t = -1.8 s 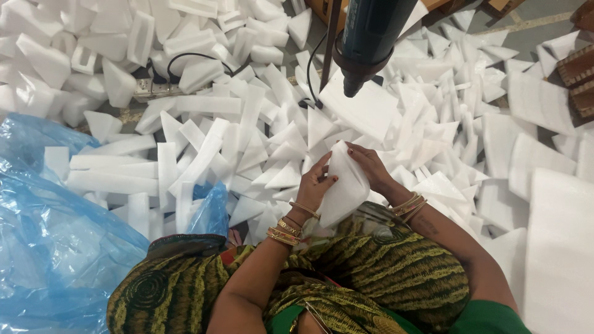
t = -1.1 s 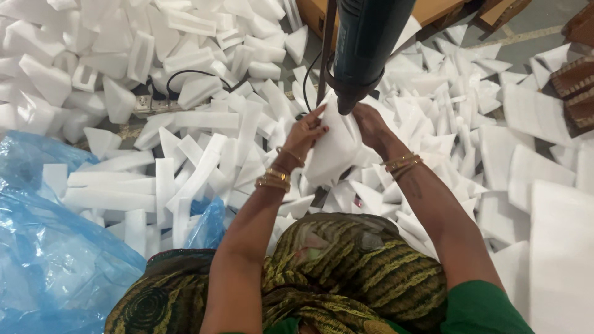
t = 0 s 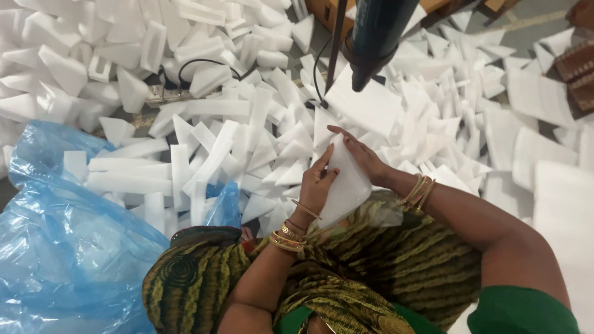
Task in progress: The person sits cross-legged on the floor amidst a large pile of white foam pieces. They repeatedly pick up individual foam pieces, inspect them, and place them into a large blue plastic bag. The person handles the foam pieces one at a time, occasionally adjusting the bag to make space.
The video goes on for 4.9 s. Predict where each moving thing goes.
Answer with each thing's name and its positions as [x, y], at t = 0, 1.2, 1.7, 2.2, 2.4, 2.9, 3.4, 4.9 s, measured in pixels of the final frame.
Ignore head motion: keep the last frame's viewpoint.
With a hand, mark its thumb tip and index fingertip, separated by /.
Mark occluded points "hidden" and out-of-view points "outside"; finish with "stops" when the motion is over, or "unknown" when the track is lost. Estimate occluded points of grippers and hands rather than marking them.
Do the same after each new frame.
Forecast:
white foam corner protector: [344, 182] [324, 171] [342, 175] [344, 176] [343, 173] [343, 176] [347, 173] [341, 156]
left hand: [338, 172]/[333, 145] [314, 160]/[308, 138] [339, 172]/[332, 142] [341, 179]/[336, 143] [337, 173]/[334, 141] [336, 168]/[332, 149] [349, 187]/[338, 148] [342, 164]/[337, 126]
right hand: [346, 141]/[329, 130] [351, 155]/[354, 135] [353, 146]/[346, 138] [351, 141]/[346, 138] [351, 141]/[344, 138] [348, 141]/[343, 138] [353, 141]/[347, 137] [345, 123]/[333, 113]

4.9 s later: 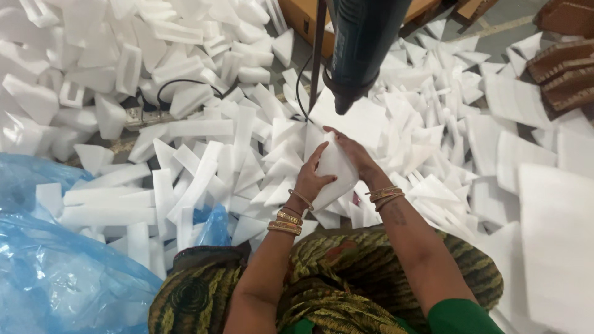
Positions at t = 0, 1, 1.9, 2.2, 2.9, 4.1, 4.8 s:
white foam corner protector: [334, 172] [328, 187] [334, 157] [333, 172] hidden hidden hidden
large blue plastic bag: [60, 264] [60, 264] [60, 264] [60, 264] [60, 264] outside outside
left hand: [335, 181]/[328, 143] [328, 198]/[322, 155] [332, 167]/[328, 130] [333, 178]/[328, 137] [276, 165]/[263, 136] [116, 293]/[115, 290] [214, 290]/[218, 280]
right hand: [336, 139]/[323, 130] [336, 155]/[327, 147] [348, 126]/[340, 121] [341, 138]/[333, 133] [316, 173]/[308, 155] [289, 195]/[289, 183] [200, 207]/[161, 208]

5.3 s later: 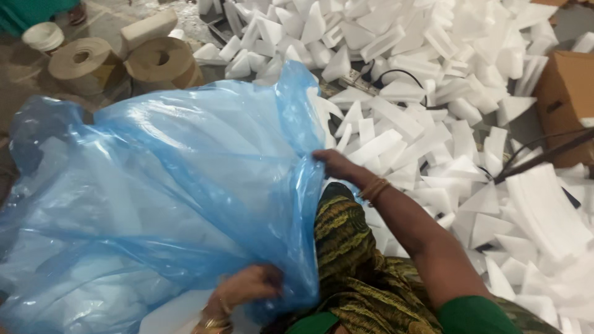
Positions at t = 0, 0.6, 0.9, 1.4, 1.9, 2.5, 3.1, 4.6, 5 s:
large blue plastic bag: [172, 190] [246, 167] [251, 144] [277, 112] [258, 110] [275, 107] stops
square white foam sheet: [549, 210] [549, 210] [549, 210] [549, 210] [549, 210] outside outside stops
long white foam strip: hidden hidden hidden hidden hidden hidden [363, 161] [439, 230] [449, 253]
left hand: [275, 294]/[277, 290] [231, 210]/[197, 210] [263, 203]/[245, 193] [356, 193]/[361, 182] [256, 168]/[245, 161] [358, 153]/[350, 144] [364, 172]/[355, 154] [441, 220]/[441, 209] [494, 247]/[498, 239]
right hand: [314, 157]/[312, 165] [453, 196]/[448, 188] [441, 169]/[448, 169] [373, 189]/[374, 182] [496, 241]/[493, 236] outside [518, 322]/[550, 303] [450, 229]/[440, 228] [454, 248]/[450, 249]

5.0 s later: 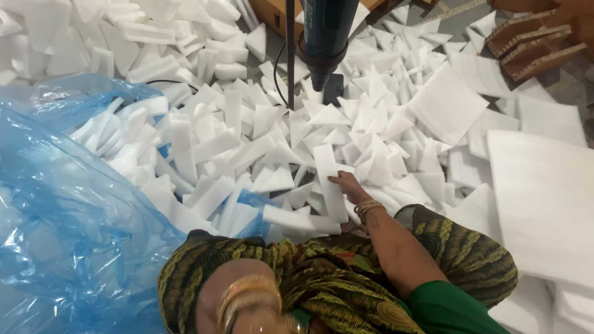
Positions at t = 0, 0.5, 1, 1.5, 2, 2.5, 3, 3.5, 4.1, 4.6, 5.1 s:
long white foam strip: [329, 183] [361, 180] [366, 179] [368, 185] [347, 174] [299, 174] [290, 179] [300, 184] [300, 183] [306, 180] [311, 158]
white foam triangle: hidden hidden hidden hidden hidden [341, 150] [322, 156] [315, 167] [320, 162] [325, 158] [324, 136]
left hand: [302, 207]/[299, 198] [303, 193]/[301, 189] [314, 203]/[314, 194] [315, 153]/[313, 145] [318, 169]/[310, 164] [300, 161]/[294, 150] [287, 161]/[278, 151] [296, 165]/[303, 153] [300, 164]/[296, 142] [310, 163]/[302, 139] [299, 134]/[308, 118]
right hand: [328, 177]/[328, 178] [353, 169]/[365, 171] [362, 168]/[375, 164] [365, 175]/[383, 169] [351, 167]/[360, 155] [336, 154]/[342, 152] [329, 163]/[332, 145] [325, 154]/[313, 158] [325, 159]/[320, 146] [330, 157]/[325, 143] [332, 137]/[327, 124]

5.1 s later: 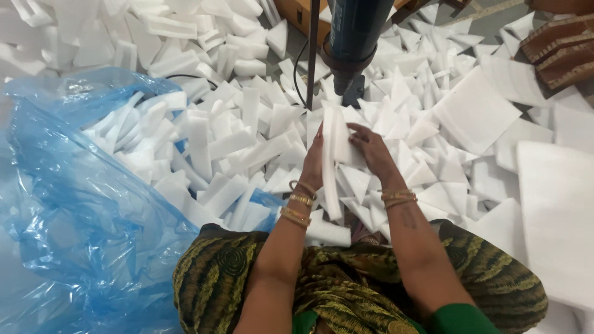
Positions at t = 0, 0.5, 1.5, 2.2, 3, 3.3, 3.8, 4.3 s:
long white foam strip: [329, 162] [339, 143] [300, 157] [303, 168] [309, 172] [306, 177] [322, 181] [329, 157]
white foam triangle: [343, 139] [356, 122] [319, 173] [324, 184] [325, 189] [321, 195] [338, 199] [347, 178]
white foam triangle: hidden hidden hidden [351, 189] [333, 157] [329, 160] [342, 162] [343, 136]
left hand: [319, 138]/[328, 121] [332, 120]/[334, 100] [287, 157]/[295, 155] [298, 156]/[298, 143] [310, 159]/[299, 142] [307, 163]/[301, 144] [322, 165]/[320, 144] [324, 139]/[326, 121]
right hand: [351, 141]/[346, 127] [362, 117]/[356, 103] [332, 173]/[328, 162] [347, 190]/[348, 181] [335, 153]/[346, 138] [336, 155]/[339, 143] [345, 156]/[342, 146] [351, 132]/[345, 123]

